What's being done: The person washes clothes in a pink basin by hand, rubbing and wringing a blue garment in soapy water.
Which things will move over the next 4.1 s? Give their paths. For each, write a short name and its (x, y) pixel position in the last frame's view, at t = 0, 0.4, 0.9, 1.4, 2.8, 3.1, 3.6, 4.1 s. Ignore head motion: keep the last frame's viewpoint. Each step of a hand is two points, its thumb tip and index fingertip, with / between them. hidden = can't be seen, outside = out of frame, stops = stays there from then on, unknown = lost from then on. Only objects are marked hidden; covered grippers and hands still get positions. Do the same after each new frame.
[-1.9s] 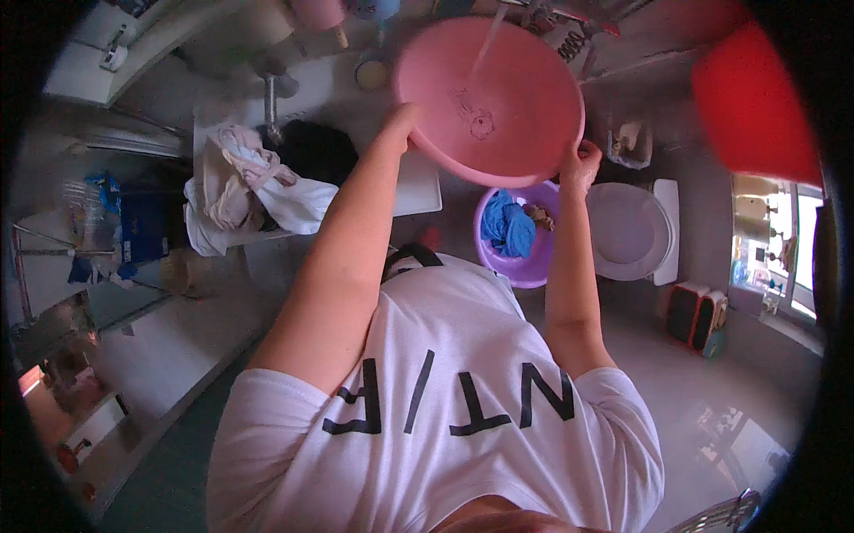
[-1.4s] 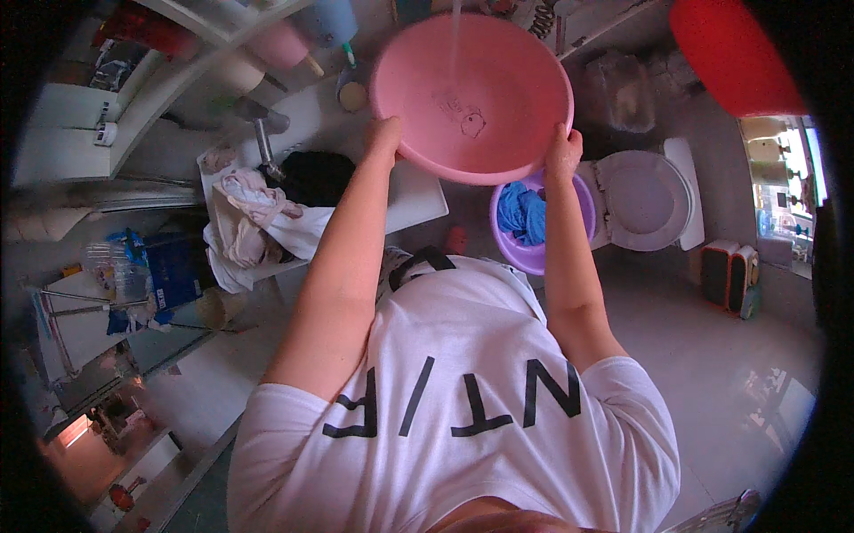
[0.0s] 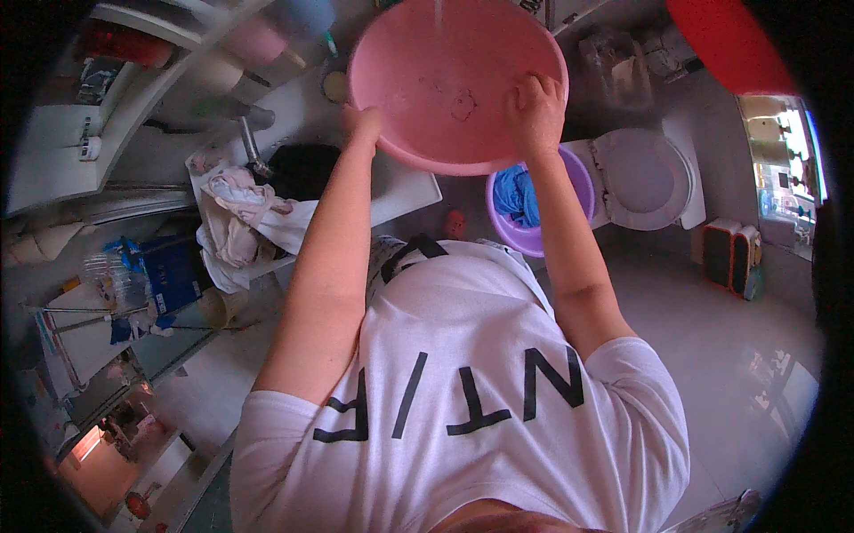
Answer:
right hand: (514, 90)/(522, 82) (513, 94)/(518, 90) (508, 102)/(513, 98) (506, 103)/(512, 104) (505, 110)/(509, 110) (504, 114)/(507, 113) (504, 118)/(506, 116) (503, 123)/(505, 121)

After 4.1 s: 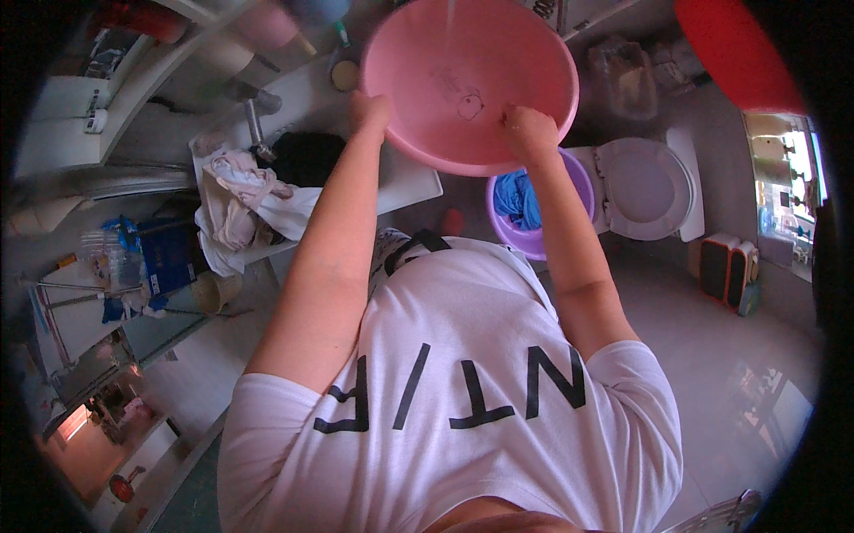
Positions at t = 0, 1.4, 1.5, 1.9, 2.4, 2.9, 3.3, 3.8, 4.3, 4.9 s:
pink plastic basin: (470, 84) (489, 104) (486, 98) (471, 93) (449, 101) stops
left hand: (383, 98)/(372, 90) (417, 117)/(407, 106) (415, 115)/(405, 105) (393, 116)/(380, 105) (357, 118)/(348, 109) (359, 115)/(347, 104) stops
right hand: (507, 122)/(509, 120) (508, 115)/(505, 106) (507, 104)/(506, 98) (503, 98)/(496, 98) (437, 131)/(422, 116) (453, 107)/(445, 98) (391, 144)/(389, 138) (407, 141)/(405, 143) (452, 121)/(446, 115) (426, 122)/(422, 89)

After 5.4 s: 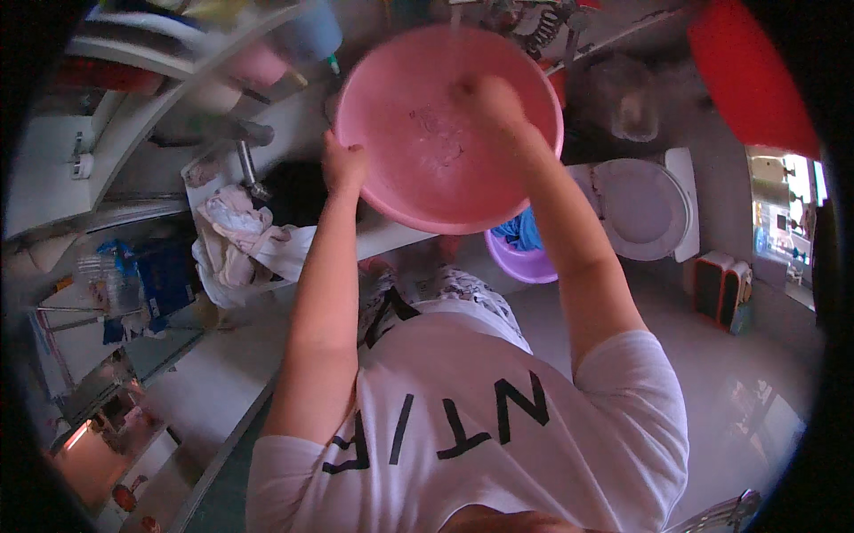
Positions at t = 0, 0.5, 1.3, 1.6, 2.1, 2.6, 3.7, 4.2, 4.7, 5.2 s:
pink plastic basin: (448, 129) (454, 130) (408, 175) (382, 180) (382, 187) (439, 182) (390, 196) stops
blue garment: (520, 232) (520, 232) (520, 232) (517, 213) (521, 217) (581, 240) (416, 207) (418, 208) (417, 194) (396, 202)
left hand: (353, 145)/(336, 133) (349, 145)/(335, 133) (305, 201)/(286, 184) (299, 221)/(279, 204) (299, 230)/(276, 211) (355, 207)/(354, 172) (356, 154)/(372, 153) (408, 165)/(394, 139) (398, 162)/(386, 142) (363, 138)/(363, 147)
right hand: (450, 94)/(458, 90) (555, 63)/(556, 61) (552, 174)/(554, 171) (523, 230)/(543, 221) (535, 237)/(541, 235) (592, 261)/(594, 255) (426, 228)/(429, 206) (417, 157)/(425, 128) (406, 155)/(414, 127) (392, 150)/(416, 131)

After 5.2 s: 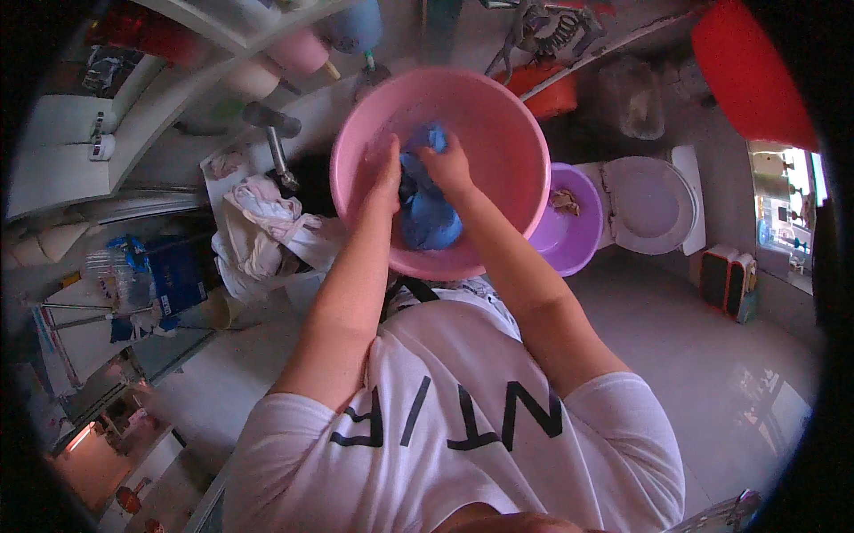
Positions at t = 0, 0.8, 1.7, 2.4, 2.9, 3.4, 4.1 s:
blue garment: (428, 193) (426, 173) (427, 168) (415, 181) (411, 189) (416, 181) (423, 196)
left hand: (393, 132)/(389, 144) (406, 135)/(388, 133) (424, 184)/(401, 152) (341, 159)/(346, 158) (368, 162)/(361, 172) (375, 154)/(416, 154) (430, 184)/(406, 167)
right hand: (420, 145)/(441, 127) (465, 140)/(475, 110) (463, 148)/(473, 147) (486, 145)/(470, 149) (429, 149)/(461, 129) (369, 207)/(380, 196) (433, 172)/(424, 141)

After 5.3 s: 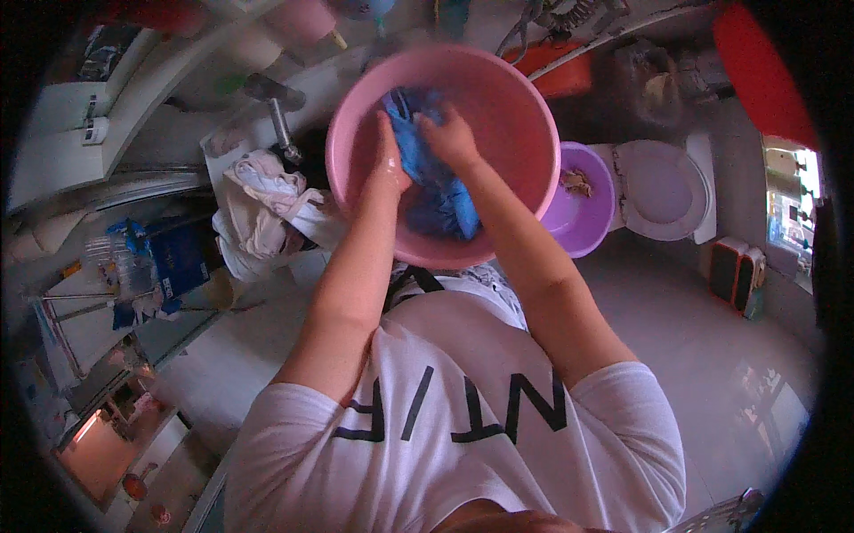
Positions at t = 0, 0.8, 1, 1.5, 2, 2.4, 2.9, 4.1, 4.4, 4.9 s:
blue garment: (430, 167) (449, 164) (442, 161) (446, 162) (439, 143) (440, 140) (445, 140) (442, 147) (444, 142) (431, 146)
left hand: (382, 109)/(417, 112) (433, 143)/(413, 137) (433, 161)/(419, 128) (437, 157)/(421, 126) (438, 135)/(424, 136) (434, 131)/(421, 117) (386, 118)/(383, 71) (438, 155)/(424, 141) (436, 149)/(422, 131) (390, 114)/(399, 116)
right hand: (420, 117)/(434, 106) (455, 124)/(464, 104) (433, 143)/(424, 117) (440, 139)/(433, 118) (456, 160)/(460, 155) (480, 134)/(485, 125) (505, 103)/(514, 90) (441, 147)/(445, 125) (443, 137)/(448, 118) (430, 130)/(454, 114)

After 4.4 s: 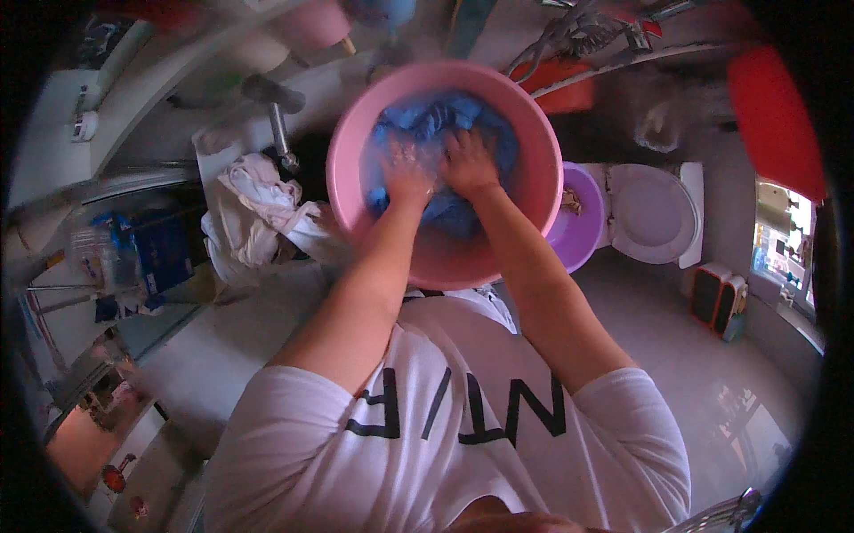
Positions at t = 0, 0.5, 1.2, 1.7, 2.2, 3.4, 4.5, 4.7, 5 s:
blue garment: (443, 157) (432, 163) (432, 173) (441, 174) (441, 189) (451, 177) (440, 183) (440, 187) (441, 176)
left hand: (434, 164)/(422, 143) (394, 129)/(400, 128) (421, 145)/(434, 149) (427, 150)/(410, 119) (439, 157)/(423, 128) (412, 135)/(427, 136) (435, 154)/(425, 126) (437, 147)/(420, 130) (420, 110)/(422, 110)
right hand: (444, 153)/(450, 133) (433, 147)/(457, 131) (447, 160)/(457, 161) (457, 138)/(463, 114) (444, 148)/(445, 121) (406, 196)/(419, 192) (444, 151)/(453, 131) (444, 146)/(458, 129) (462, 140)/(470, 138)

